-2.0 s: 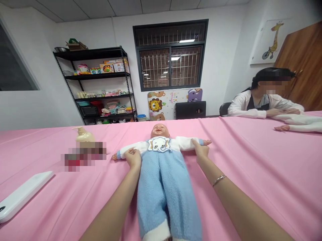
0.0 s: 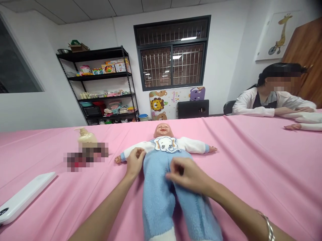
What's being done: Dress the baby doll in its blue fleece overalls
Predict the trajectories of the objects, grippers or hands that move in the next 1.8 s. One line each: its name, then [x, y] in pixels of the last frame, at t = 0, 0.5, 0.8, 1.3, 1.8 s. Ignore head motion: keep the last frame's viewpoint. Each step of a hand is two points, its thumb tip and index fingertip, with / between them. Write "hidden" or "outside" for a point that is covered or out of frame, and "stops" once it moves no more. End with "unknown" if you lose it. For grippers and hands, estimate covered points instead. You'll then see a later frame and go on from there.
left hand: [145, 151]/[145, 151] [145, 150]/[146, 151] [145, 150]/[146, 152] [142, 148]/[144, 153] [146, 150]/[143, 140]
right hand: [169, 176]/[174, 175] outside/[160, 239] outside/[174, 240] [185, 150]/[187, 147] [185, 149]/[187, 145]

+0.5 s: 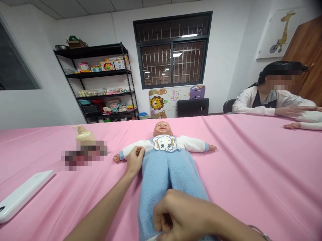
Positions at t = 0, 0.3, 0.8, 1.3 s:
left hand: [144, 149]/[145, 150] [144, 149]/[146, 151] [141, 147]/[143, 151] [146, 149]/[142, 138]
right hand: outside/[158, 238] outside/[172, 240] [185, 149]/[187, 146] [185, 148]/[187, 144]

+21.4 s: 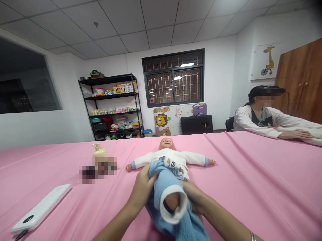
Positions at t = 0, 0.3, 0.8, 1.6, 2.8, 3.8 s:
blue fleece overalls: [170, 197] [170, 194] [168, 199] [170, 208] [168, 212] [171, 203]
left hand: [160, 171]/[161, 165] [157, 167]/[160, 167] [157, 172]/[160, 168] [171, 192]/[172, 183] [171, 209]/[177, 216] [173, 169]/[174, 166]
right hand: [170, 175]/[163, 176] [171, 181]/[166, 174] [173, 173]/[172, 171] [179, 175]/[180, 180] [185, 169]/[184, 157] [176, 184]/[169, 166]

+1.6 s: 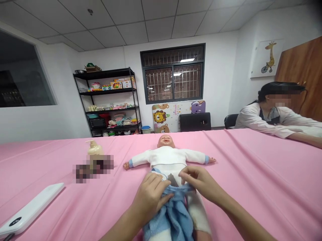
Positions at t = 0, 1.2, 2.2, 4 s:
blue fleece overalls: [170, 211] [168, 216] [171, 204] [177, 201]
left hand: [171, 193]/[172, 184] [172, 214]/[178, 221] [173, 168]/[174, 165] [165, 164]/[162, 159]
right hand: [179, 175]/[180, 180] [187, 169]/[184, 155] [177, 185]/[169, 165] [188, 175]/[193, 179]

